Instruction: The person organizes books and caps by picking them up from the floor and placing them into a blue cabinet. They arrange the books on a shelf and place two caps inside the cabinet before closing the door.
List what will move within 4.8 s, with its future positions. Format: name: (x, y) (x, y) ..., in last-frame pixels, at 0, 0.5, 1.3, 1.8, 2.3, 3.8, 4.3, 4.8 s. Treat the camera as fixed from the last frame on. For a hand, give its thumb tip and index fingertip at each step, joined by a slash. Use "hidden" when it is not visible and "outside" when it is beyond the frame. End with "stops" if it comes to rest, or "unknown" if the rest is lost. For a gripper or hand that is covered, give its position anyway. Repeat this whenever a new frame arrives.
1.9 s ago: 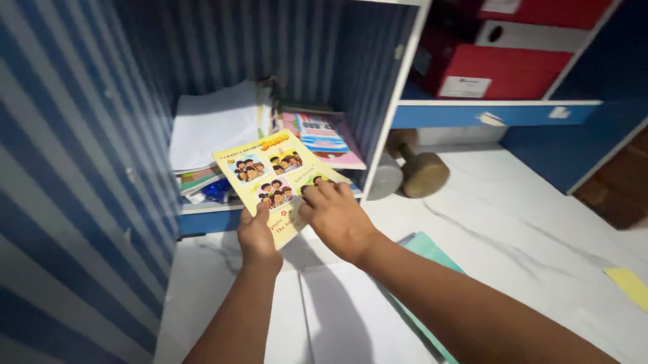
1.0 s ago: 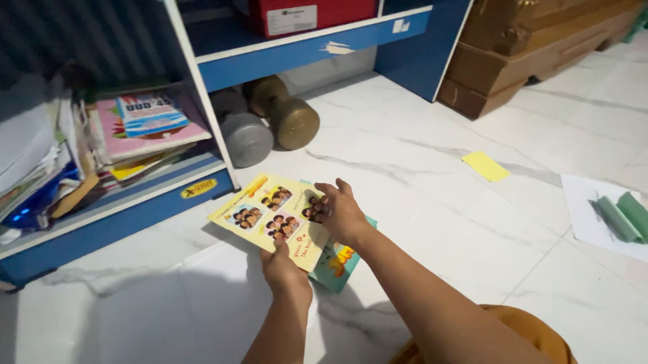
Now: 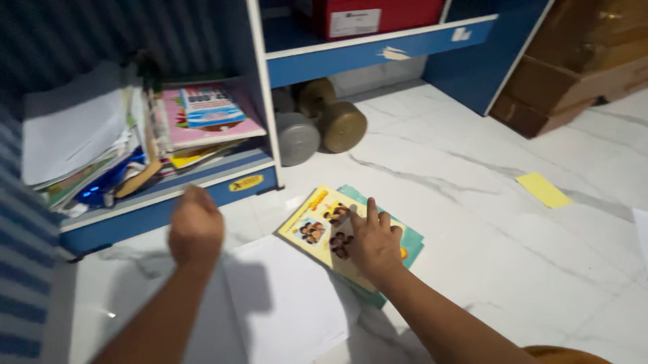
yellow picture book: (331, 236) (347, 199) stops
folded white paper: (76, 123) (76, 123) (98, 112) (96, 113) (136, 118) (215, 308) (199, 296) (204, 275)
left hand: (204, 198)/(205, 198) (48, 142)/(16, 134) (57, 163)/(29, 139) (55, 167)/(40, 158) (89, 206)/(84, 193) outside/(190, 343) (217, 326)/(197, 302) (193, 281)/(177, 265)
right hand: (353, 247)/(354, 212) (203, 213)/(192, 186) (68, 154)/(73, 137) (92, 172)/(98, 157) (133, 185)/(141, 172) outside/(246, 320) (221, 325)/(231, 283) (234, 307)/(238, 273)

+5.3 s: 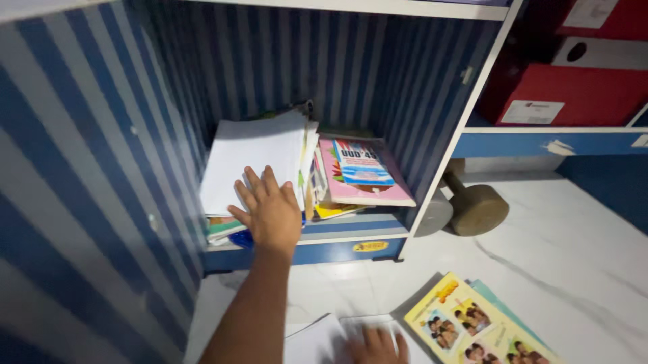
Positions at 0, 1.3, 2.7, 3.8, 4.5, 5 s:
blue and red UUD '45 booklet: (361, 163) (358, 150) (358, 202) (463, 352) outside outside
left hand: (287, 184)/(266, 168) (295, 202)/(265, 176) (342, 215)/(333, 195) (420, 344)/(389, 306) outside/(421, 338) (302, 295)/(293, 277)
right hand: (335, 335)/(342, 304) (347, 179)/(355, 165) (393, 223)/(379, 202) (494, 339)/(479, 307) outside/(488, 358) (418, 322)/(418, 304)

